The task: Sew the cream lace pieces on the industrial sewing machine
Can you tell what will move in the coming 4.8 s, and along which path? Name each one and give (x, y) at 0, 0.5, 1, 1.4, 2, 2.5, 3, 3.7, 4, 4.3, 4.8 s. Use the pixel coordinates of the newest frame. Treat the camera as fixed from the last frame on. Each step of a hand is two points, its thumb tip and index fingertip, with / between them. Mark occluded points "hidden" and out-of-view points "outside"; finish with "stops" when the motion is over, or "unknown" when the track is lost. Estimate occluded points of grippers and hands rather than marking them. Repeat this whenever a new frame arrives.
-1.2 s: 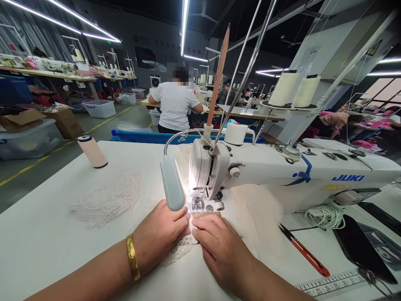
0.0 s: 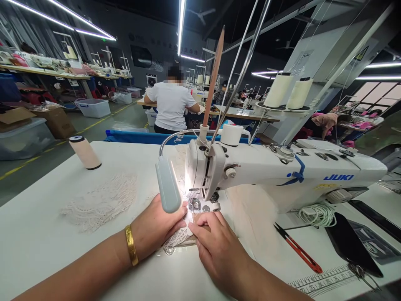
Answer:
cream lace piece: (180, 236) (179, 235) (185, 227) (186, 220) (187, 221) (187, 219) (187, 215) (187, 212) (155, 194) (153, 193) (152, 191)
left hand: (196, 220)/(197, 214) (194, 219)/(197, 217) (192, 223)/(194, 229) (188, 220)/(191, 231) (189, 223)/(189, 239) (189, 225)/(193, 239) (193, 219)/(197, 230) (193, 218)/(198, 225) (191, 215)/(197, 222) (191, 212)/(196, 218) (192, 211)/(195, 210)
right hand: (215, 240)/(197, 234) (213, 238)/(196, 232) (212, 237)/(197, 233) (212, 238)/(197, 234) (212, 239)/(196, 240) (211, 236)/(196, 236) (212, 232)/(198, 228) (210, 227)/(200, 228) (209, 227)/(199, 227) (214, 222)/(205, 209) (214, 223)/(205, 211)

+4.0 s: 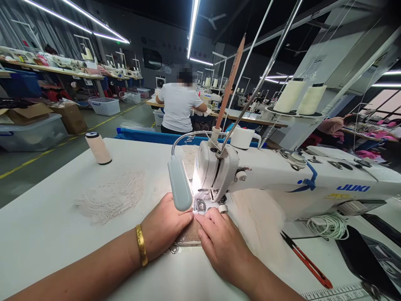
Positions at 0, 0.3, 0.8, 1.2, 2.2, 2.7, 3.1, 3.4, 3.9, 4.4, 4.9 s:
cream lace piece: (164, 191) (163, 189) (161, 188) (161, 183) stops
cream lace piece: hidden hidden hidden hidden (91, 216) (177, 276) (183, 269) (187, 265) (186, 264) (188, 265) (187, 268)
left hand: (197, 215)/(202, 222) (197, 211)/(201, 218) (197, 210)/(200, 210) (154, 201)/(160, 197) (119, 200)/(116, 206) (204, 233)/(201, 244) (208, 235)/(198, 240) (205, 228)/(192, 244) (208, 231)/(198, 241) stops
right hand: (214, 228)/(204, 227) (219, 223)/(211, 210) (219, 224)/(211, 212) (217, 229)/(210, 221) (214, 231)/(206, 229) (205, 251)/(198, 236) (205, 243)/(208, 235) (207, 236)/(208, 236) (206, 239)/(208, 228) (209, 233)/(209, 225) (209, 234)/(210, 222)

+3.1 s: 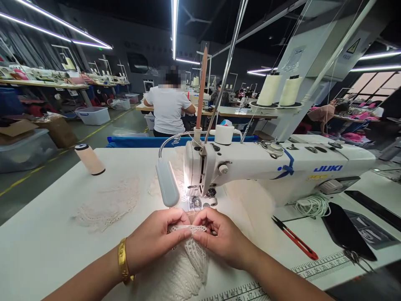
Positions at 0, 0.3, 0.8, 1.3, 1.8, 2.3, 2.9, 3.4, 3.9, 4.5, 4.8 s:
cream lace piece: (182, 264) (185, 260) (185, 259) (186, 260) (186, 263) (157, 276) (167, 246) (172, 242) (177, 244) (181, 243) (183, 235)
left hand: (203, 230)/(195, 236) (199, 224)/(189, 240) (203, 226)/(195, 237) (204, 226)/(196, 237) (202, 225)/(196, 239) (192, 242)/(175, 252) (198, 221)/(187, 212) (193, 205)/(189, 209) (195, 206)/(190, 216) (195, 219)/(198, 221) (194, 219)/(200, 215)
right hand: (201, 238)/(204, 231) (202, 231)/(204, 231) (202, 234)/(204, 224) (205, 228)/(205, 221) (205, 229)/(205, 218) (199, 270)/(197, 258) (216, 231)/(202, 235) (220, 238)/(201, 238) (219, 239)/(199, 239) (217, 236)/(200, 237) (218, 237)/(201, 234)

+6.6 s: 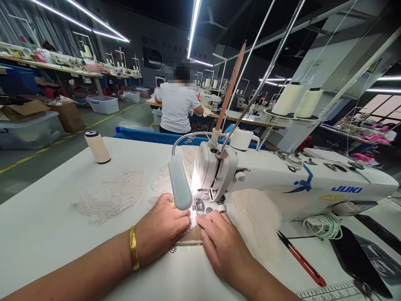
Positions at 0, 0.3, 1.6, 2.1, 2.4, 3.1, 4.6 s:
cream lace piece: (192, 219) (193, 216) (162, 187) (158, 185) (158, 196) stops
cream lace piece: hidden hidden hidden hidden hidden (98, 202) (181, 271)
left hand: (192, 219)/(189, 235) (191, 221)/(193, 236) (196, 209)/(198, 217) (194, 208)/(196, 211) (158, 199)/(163, 197) (118, 177)/(113, 181) (190, 236)/(183, 249)
right hand: (218, 232)/(205, 233) (218, 232)/(202, 230) (222, 218)/(211, 211) (219, 224)/(209, 214) (216, 230)/(207, 223) unknown

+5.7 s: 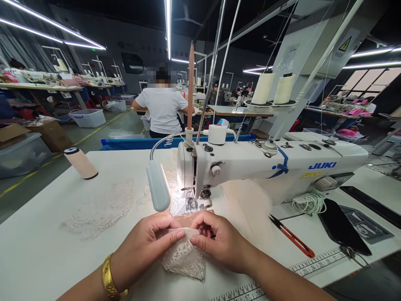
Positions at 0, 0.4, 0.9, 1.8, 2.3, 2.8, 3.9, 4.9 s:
cream lace piece: (185, 254) (186, 253) (152, 265) (173, 253) (179, 255) (182, 238) (190, 225) (189, 218)
left hand: (194, 230)/(188, 244) (194, 231)/(193, 243) (186, 230)/(174, 234) (185, 217)/(182, 227) (189, 226)/(191, 232) (190, 220)/(193, 215) unknown
right hand: (197, 242)/(204, 237) (199, 237)/(209, 239) (194, 251)/(204, 260) (212, 239)/(198, 245) (213, 240)/(195, 242) (211, 234)/(200, 239) (208, 233)/(197, 231) (208, 232)/(195, 233)

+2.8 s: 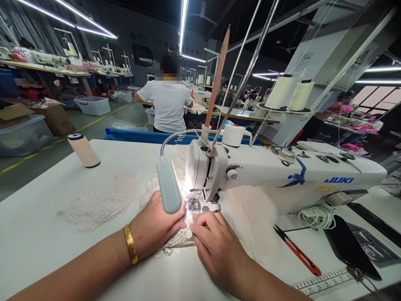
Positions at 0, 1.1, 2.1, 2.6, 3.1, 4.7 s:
cream lace piece: (180, 237) (188, 224) (189, 217) (188, 214) (154, 194) (174, 209)
right hand: (213, 237)/(202, 241) (210, 236)/(198, 233) (210, 235)/(196, 234) (210, 230)/(200, 232) (210, 228)/(199, 227) unknown

